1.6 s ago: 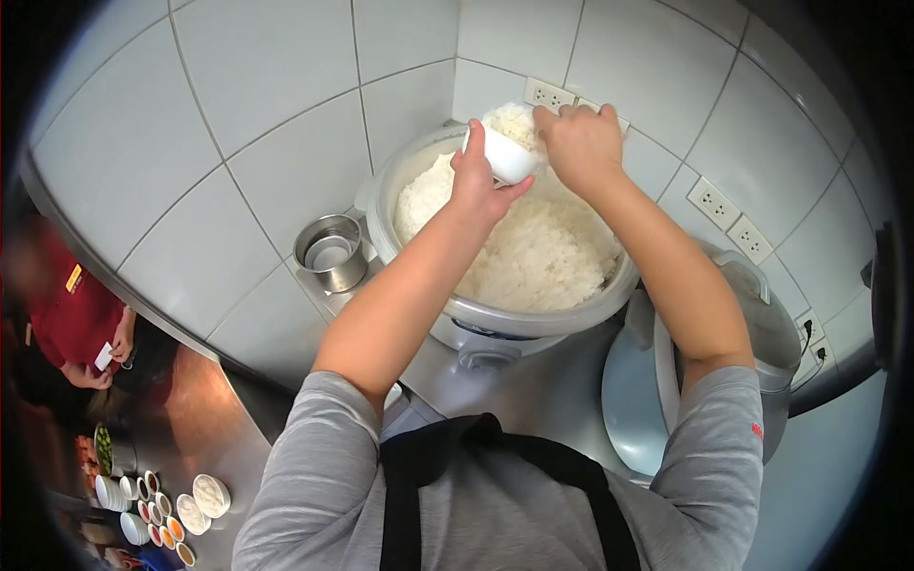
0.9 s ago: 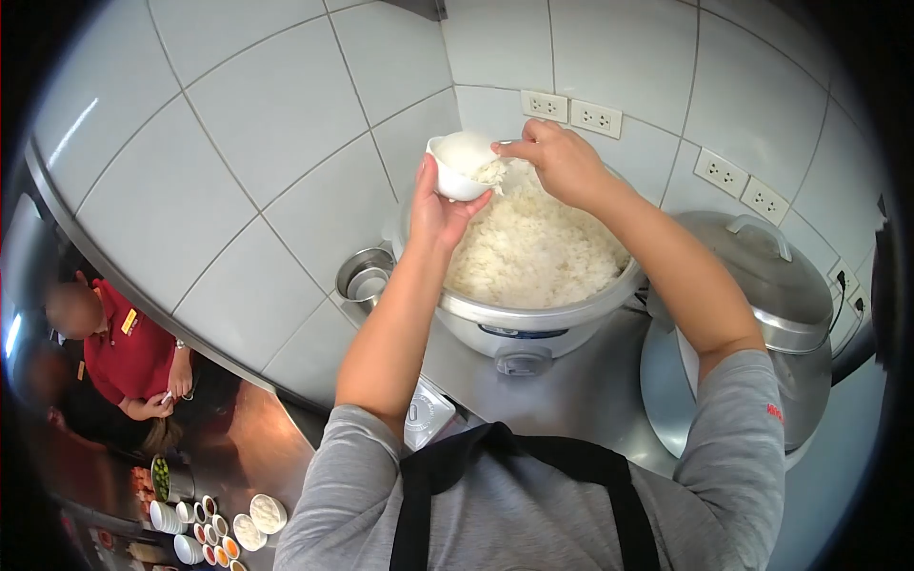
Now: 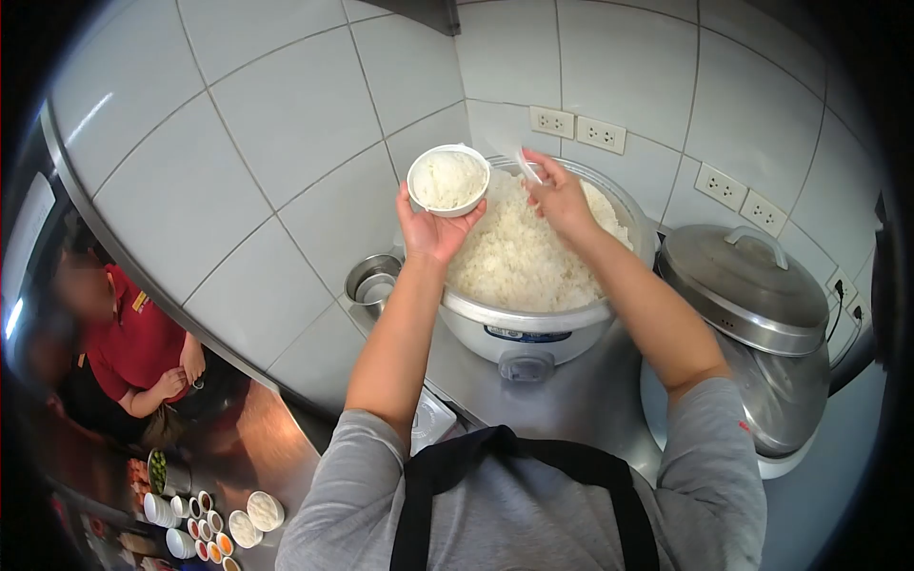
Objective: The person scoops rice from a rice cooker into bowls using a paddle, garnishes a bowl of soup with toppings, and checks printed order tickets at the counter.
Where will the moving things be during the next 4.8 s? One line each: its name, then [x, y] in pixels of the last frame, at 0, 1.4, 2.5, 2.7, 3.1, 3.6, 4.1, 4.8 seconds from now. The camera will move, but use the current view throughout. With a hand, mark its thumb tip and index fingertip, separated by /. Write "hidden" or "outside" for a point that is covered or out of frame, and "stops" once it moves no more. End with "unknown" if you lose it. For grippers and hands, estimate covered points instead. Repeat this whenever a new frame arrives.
white bowl of rice: [448, 181] [409, 206] [409, 224] [373, 251] [309, 377] [298, 559] [265, 537] hidden
white plastic rice paddle: [520, 161] [490, 225] [413, 214] [365, 263] [286, 348] [297, 293] [309, 183] hidden
left hand: [403, 181]/[449, 164] [370, 205]/[407, 189] [366, 220]/[402, 202] [329, 256]/[363, 234] [262, 397]/[292, 364] outside [265, 538]/[285, 531] [338, 452]/[327, 446]
right hand: [524, 185]/[519, 156] [531, 224]/[513, 216] [488, 219]/[454, 210] [443, 268]/[407, 261] [343, 353]/[317, 342] [351, 324]/[335, 302] [362, 215]/[344, 184] [376, 192]/[384, 189]

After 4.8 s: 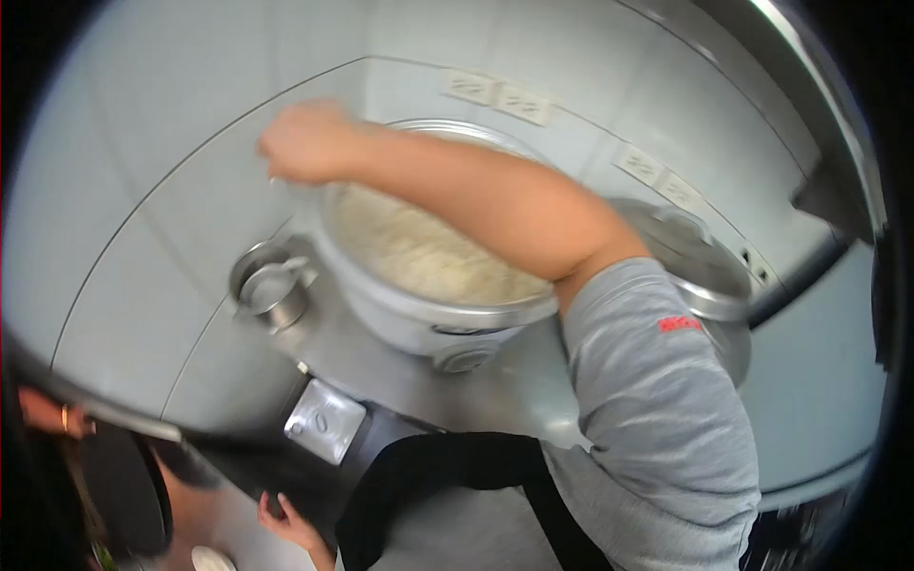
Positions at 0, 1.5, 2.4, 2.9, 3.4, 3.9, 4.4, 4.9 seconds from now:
metal rice cooker lid: [688, 257] [443, 191] [438, 232] stops
left hand: [278, 497]/[264, 494] outside unknown
right hand: [284, 163]/[293, 159] [456, 131]/[443, 114] outside outside outside outside outside outside

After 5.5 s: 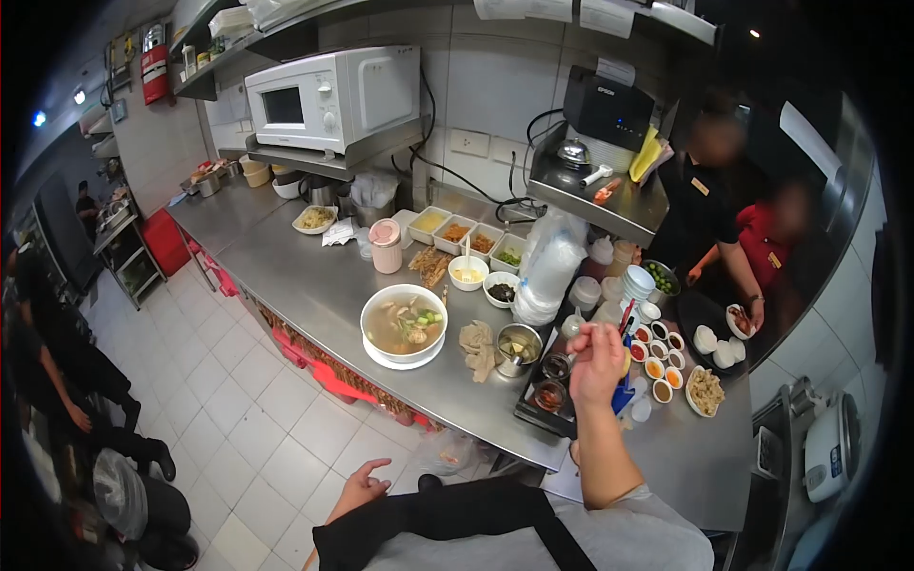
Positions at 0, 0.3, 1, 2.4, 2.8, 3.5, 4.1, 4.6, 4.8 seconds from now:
left hand: [387, 487]/[387, 464] [347, 407]/[339, 385] [322, 306]/[314, 287] [491, 235]/[492, 235] [513, 257]/[519, 252] [485, 235]/[492, 232] [401, 288]/[410, 290] [389, 313]/[401, 310] [380, 298]/[396, 284]
right hand: [600, 326]/[588, 329] [459, 264]/[473, 269] [439, 217]/[439, 215] [468, 342]/[468, 326] [467, 357]/[467, 348] [466, 357]/[466, 349] [452, 344]/[457, 334] [440, 352]/[445, 352] [445, 342]/[447, 342]

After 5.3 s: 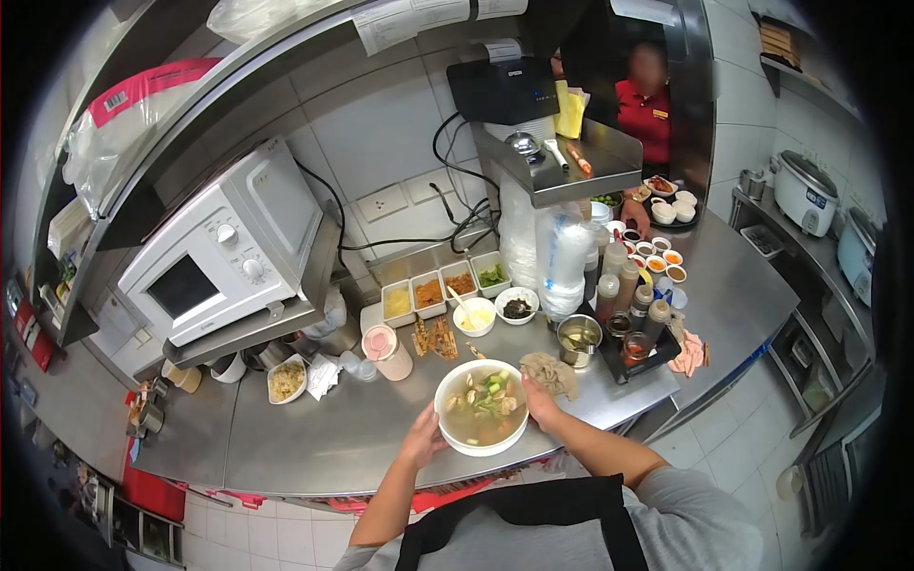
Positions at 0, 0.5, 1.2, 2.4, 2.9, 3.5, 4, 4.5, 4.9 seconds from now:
large white bowl of soup: [481, 405] [573, 441] [754, 344] [701, 238] hidden hidden hidden hidden hidden
round white underplate: [483, 444] [583, 488] [769, 370] [717, 247] hidden hidden hidden hidden hidden
left hand: [439, 412]/[439, 400] [534, 456]/[528, 440] [738, 341]/[727, 334] [707, 240]/[691, 242] [746, 454]/[743, 458] outside outside unknown
right hand: [525, 375]/[515, 378] [624, 408]/[607, 409] [785, 317]/[774, 321] [707, 218]/[701, 224] [729, 213]/[724, 210] outside unknown

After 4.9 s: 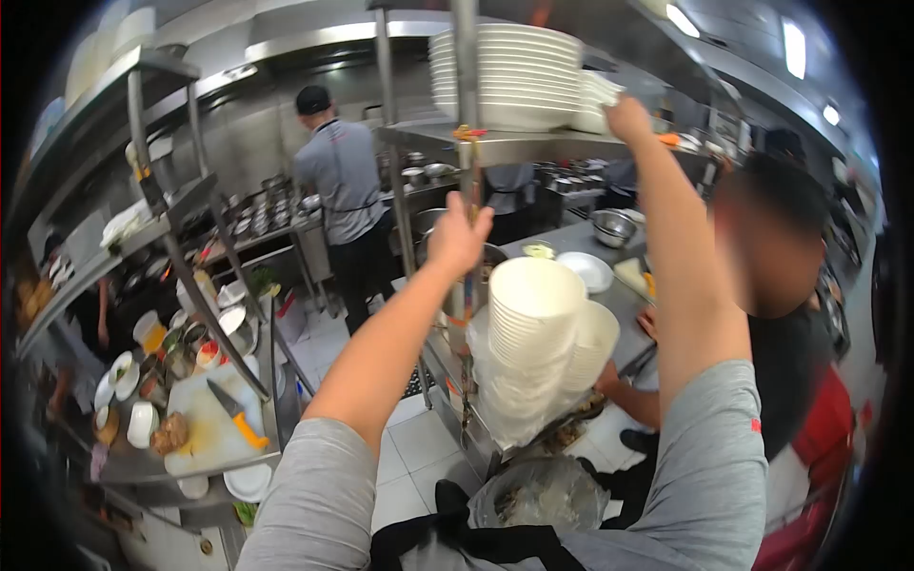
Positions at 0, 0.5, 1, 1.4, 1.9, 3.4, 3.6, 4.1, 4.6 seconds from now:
empty white square dish: [601, 89] [602, 62] [602, 39] [666, 134] hidden hidden hidden hidden hidden
left hand: [491, 212]/[462, 203] [485, 216]/[458, 207] [489, 213]/[463, 206] [477, 219]/[477, 203] outside unknown
right hand: [600, 104]/[611, 105] [596, 62]/[594, 58] [609, 37]/[614, 38] [746, 190]/[740, 184] unknown

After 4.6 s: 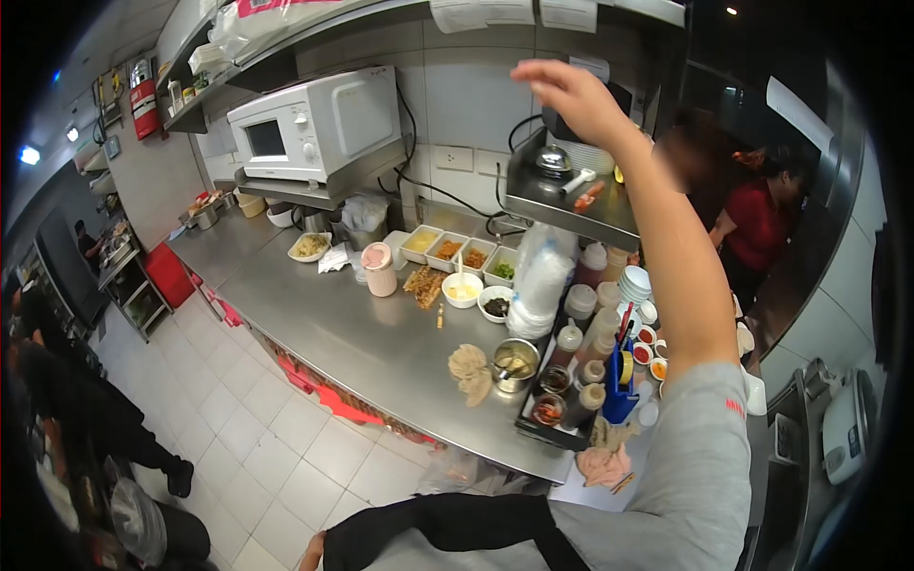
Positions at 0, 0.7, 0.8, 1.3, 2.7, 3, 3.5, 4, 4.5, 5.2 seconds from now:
printed order ticket: hidden [344, 355] [347, 369] [326, 245] stops
printed order ticket: hidden hidden hidden hidden [347, 241] [323, 210] [412, 16] outside [450, 11] [447, 9]
curled order ticket copy: hidden hidden hidden hidden [341, 283] [327, 264] [348, 287] [320, 281] [297, 291] [362, 322]
printed order ticket: [463, 14] [463, 14] [463, 14] [463, 14] [463, 14] [463, 14] [471, 15] [480, 15] [497, 10] [497, 10]
left hand: [338, 535]/[334, 534] [335, 383]/[327, 368] [347, 377]/[342, 362] [325, 234]/[322, 228] [329, 245]/[332, 237] [289, 241]/[328, 233] [345, 285]/[349, 262] [320, 278]/[319, 263] [297, 290]/[292, 275] [356, 332]/[349, 330]
right hand: [542, 87]/[527, 78] [358, 365]/[356, 341] [360, 380]/[358, 358] [394, 319]/[396, 310] [347, 211]/[329, 200] [331, 193]/[331, 187] [419, 13]/[415, 2] outside [463, 28]/[456, 7] [361, 361]/[368, 350]

